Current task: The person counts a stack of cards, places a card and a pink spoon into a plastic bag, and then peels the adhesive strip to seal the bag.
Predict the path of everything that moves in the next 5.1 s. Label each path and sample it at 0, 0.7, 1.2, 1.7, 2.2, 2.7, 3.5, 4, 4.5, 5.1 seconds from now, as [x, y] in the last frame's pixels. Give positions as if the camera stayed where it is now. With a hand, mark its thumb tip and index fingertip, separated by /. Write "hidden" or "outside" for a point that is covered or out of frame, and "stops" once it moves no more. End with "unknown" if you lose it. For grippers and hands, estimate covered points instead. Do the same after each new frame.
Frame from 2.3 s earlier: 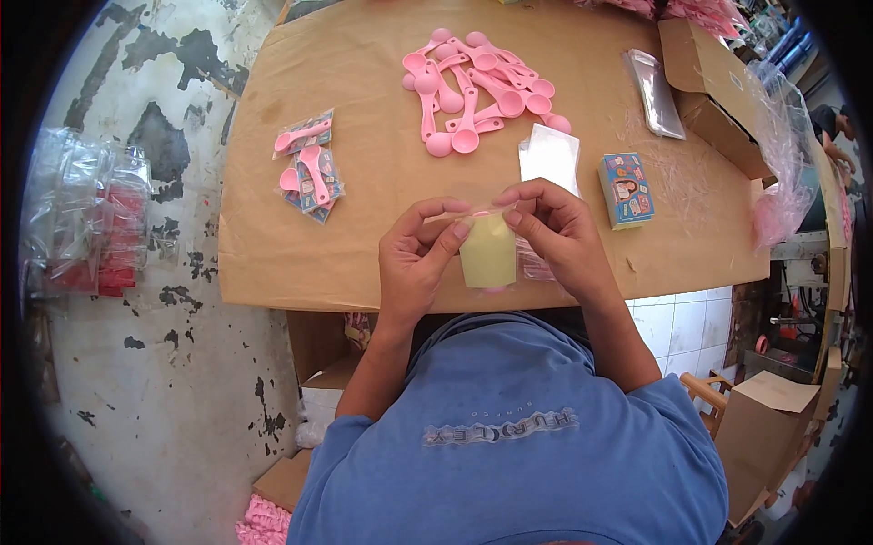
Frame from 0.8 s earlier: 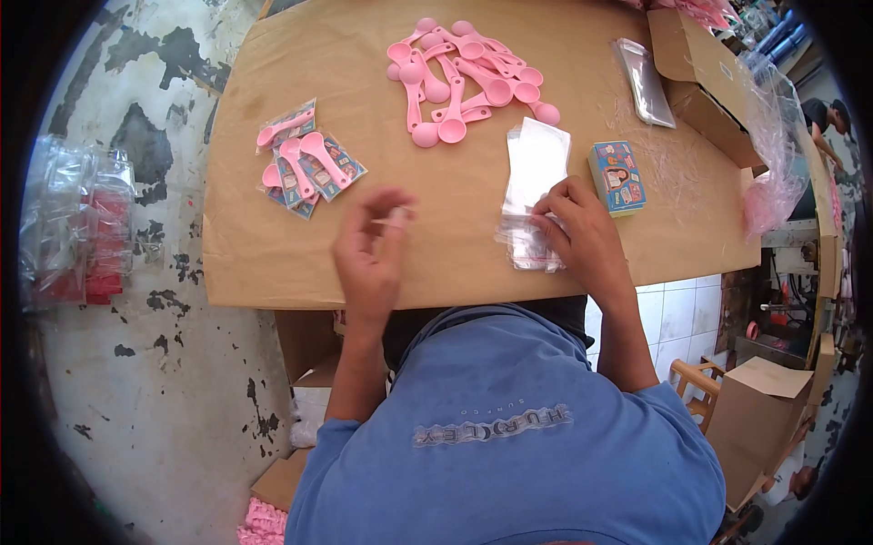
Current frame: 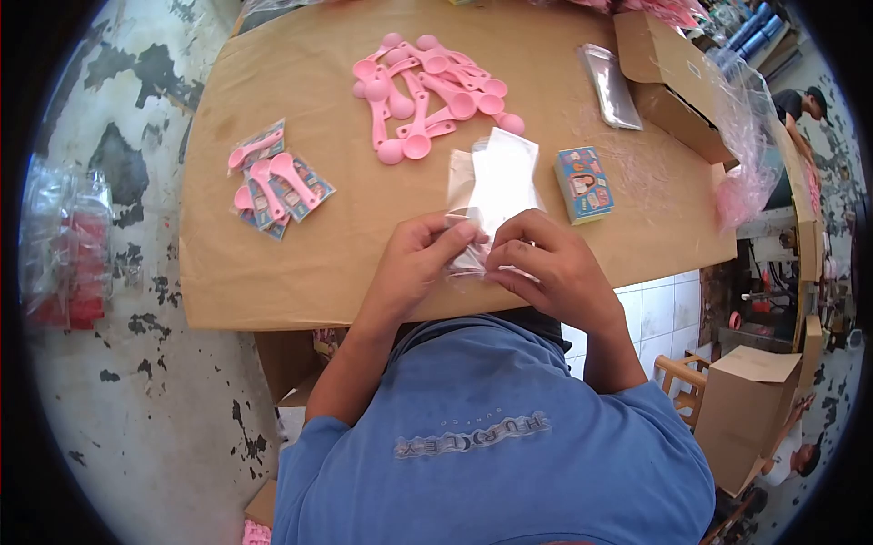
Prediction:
clear plastic bag: [467, 218] [424, 195] [413, 204] [421, 194] [413, 201] [405, 205] [395, 207] [406, 249] [393, 237] [327, 242]
blue illustrated card: [585, 183] [582, 180] [607, 163] [486, 217] [486, 222] [474, 238] [430, 211] [407, 240] [394, 232] [313, 234]
left hand: [464, 218]/[482, 229] [429, 207]/[433, 193] [409, 209]/[415, 194] [429, 203]/[428, 183] [424, 207]/[422, 183] [421, 214]/[422, 188] [434, 223]/[433, 189] [376, 221]/[354, 162] [384, 214]/[394, 172] [274, 219]/[282, 187]
right hand: [496, 273]/[496, 262] [598, 183]/[614, 186] [628, 160]/[628, 163] [509, 223]/[498, 221] [503, 233]/[495, 230] [490, 242]/[480, 234] [462, 218]/[450, 206] [422, 253]/[440, 254] [416, 246]/[449, 221] [480, 177]/[473, 166]

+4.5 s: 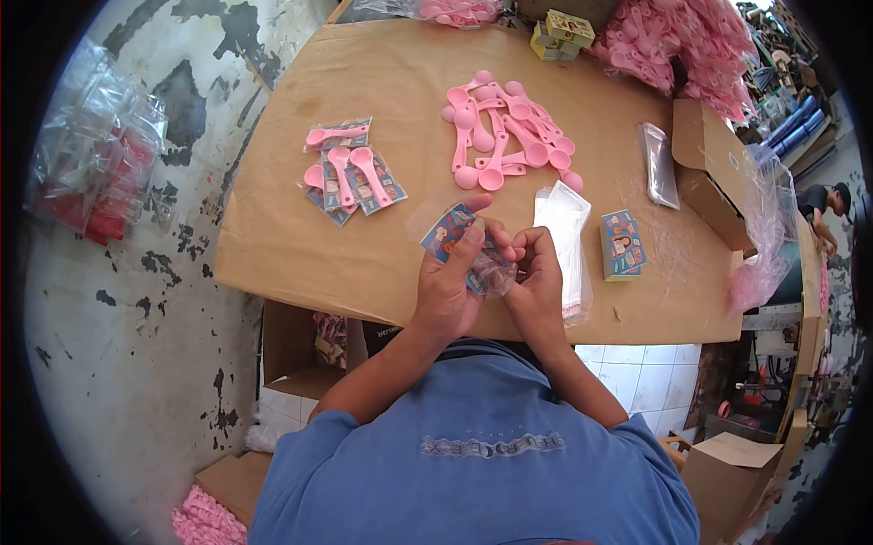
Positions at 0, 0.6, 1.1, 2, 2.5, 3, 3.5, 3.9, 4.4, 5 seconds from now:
clear plastic bag: [467, 249] [405, 237] [386, 255] [419, 230] [447, 245] [460, 250] [480, 260] [482, 258] [500, 257] [472, 256]
blue illustrated card: [462, 247] [384, 228] [369, 246] [394, 219] [431, 229] [450, 237] [477, 271] [479, 281] [494, 280] [471, 272]
pink plastic spoon: [495, 163] [495, 163] [493, 162] [439, 241] [424, 220] [449, 225] [481, 238] [480, 278] hidden hidden
left hand: [471, 227]/[483, 195] [361, 201]/[374, 176] [349, 221]/[370, 200] [362, 193]/[388, 165] [412, 204]/[438, 185] [446, 200]/[479, 183] [479, 238]/[491, 207] [492, 255]/[479, 204] [514, 275]/[513, 211] [474, 245]/[481, 229]
right hand: [481, 263]/[513, 250] [553, 218]/[549, 208] [504, 157]/[488, 147] [485, 270]/[479, 251] [466, 272]/[472, 237] [498, 259]/[475, 241] [487, 261]/[502, 202] [513, 231]/[520, 203] [528, 223]/[538, 210] [524, 243]/[516, 231]

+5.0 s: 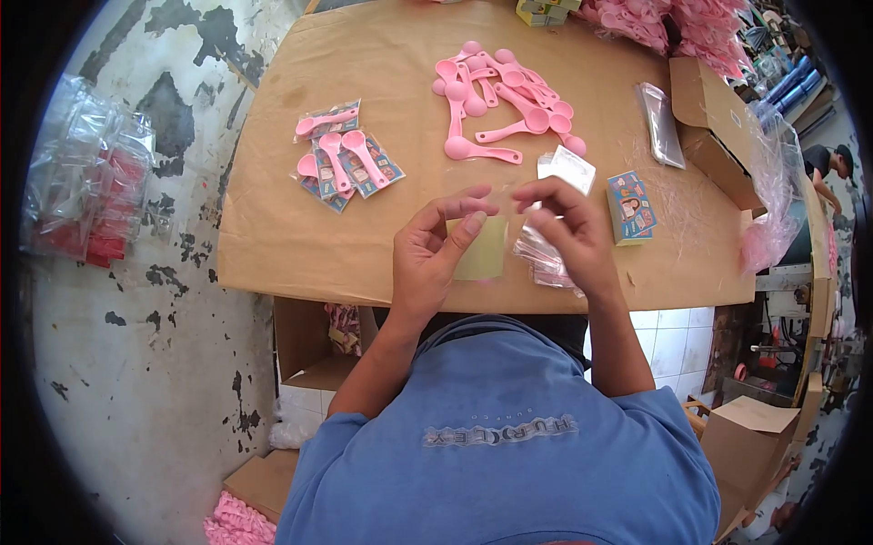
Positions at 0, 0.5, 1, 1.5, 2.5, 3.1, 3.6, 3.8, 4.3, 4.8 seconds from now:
clear plastic bag: [477, 229] [495, 243] [499, 254] [453, 203] [345, 158] stops
blue illustrated card: [477, 247] [494, 250] [500, 255] [453, 203] [345, 160] stops
pink plastic spoon: hidden [494, 247] [503, 258] [443, 194] [345, 151] stops
clear plastic bag: hidden hidden hidden hidden [558, 220] [513, 213] [496, 203] [486, 194] [483, 189] [500, 202]
blue illustrated card: [630, 204] [630, 204] [630, 204] [630, 204] [630, 204] [632, 205] [664, 190] [564, 229] [548, 226] [531, 221]
left hand: [478, 217]/[483, 200] [476, 222]/[479, 209] [467, 241]/[465, 225] [444, 219]/[433, 180] [515, 228]/[529, 234] [520, 212]/[530, 206] [491, 194]/[497, 181] [486, 188]/[491, 171] [493, 186]/[492, 166] [509, 205]/[511, 183]
right hand: [530, 211]/[521, 200] [530, 210]/[520, 208] [521, 237]/[522, 228] [503, 239]/[512, 200] [578, 223]/[580, 218] [647, 207]/[662, 209] [676, 203]/[674, 198] [586, 233]/[580, 232] [575, 229]/[566, 228] [561, 229]/[553, 222]

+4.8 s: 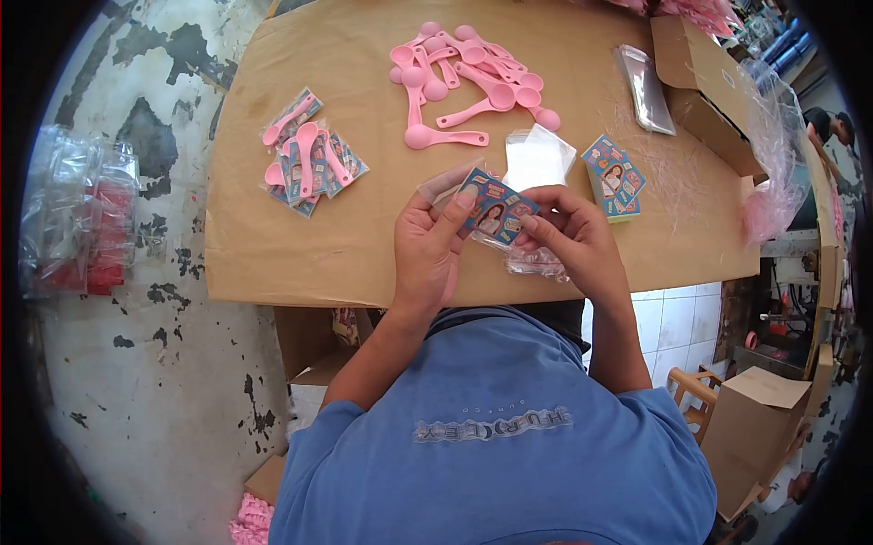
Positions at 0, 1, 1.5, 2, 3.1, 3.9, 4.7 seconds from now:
clear plastic bag: [456, 193] [453, 230] [421, 221] [337, 226] [423, 217] [438, 237] [448, 226]
blue illustrated card: [496, 208] [436, 223] [399, 215] [314, 227] [402, 213] [420, 216] [442, 256]
pink plastic spoon: [442, 136] [442, 136] [442, 136] [440, 137] [402, 202] [420, 201] [454, 212]
left hand: [465, 196]/[469, 170] [419, 194]/[389, 136] [406, 189]/[415, 153] [288, 206]/[298, 175] [378, 186]/[408, 158] [406, 175]/[455, 157] [451, 216]/[437, 168]
right hand: [528, 216]/[521, 208] [471, 230]/[477, 228] [462, 232]/[473, 211] [472, 146]/[465, 129] [459, 235]/[471, 211] [469, 234]/[434, 221] [488, 192]/[497, 158]

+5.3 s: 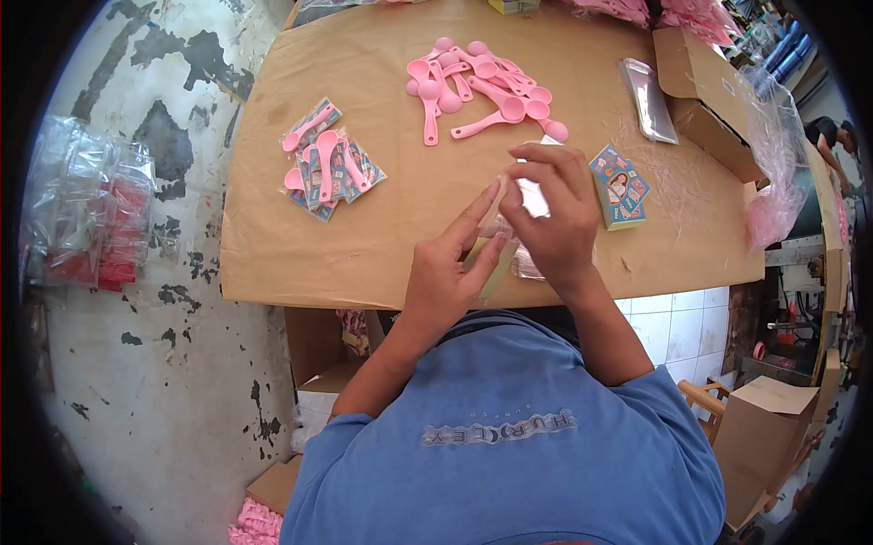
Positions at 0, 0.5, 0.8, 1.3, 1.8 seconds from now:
clear plastic bag: [491, 234] [469, 231] [478, 225] [493, 247] [471, 240]
blue illustrated card: [488, 259] [471, 251] [479, 241] [494, 249] [475, 244]
pink plastic spoon: [499, 228] [464, 218] [472, 210] [484, 217] [461, 216]
left hand: [497, 240]/[486, 185] [459, 218]/[463, 194] [457, 217]/[463, 197] [452, 231]/[458, 225] [450, 230]/[439, 185]
right hand: [511, 185]/[514, 172] [545, 197]/[528, 184] [496, 208]/[490, 199] [518, 214]/[504, 216] [490, 216]/[492, 176]

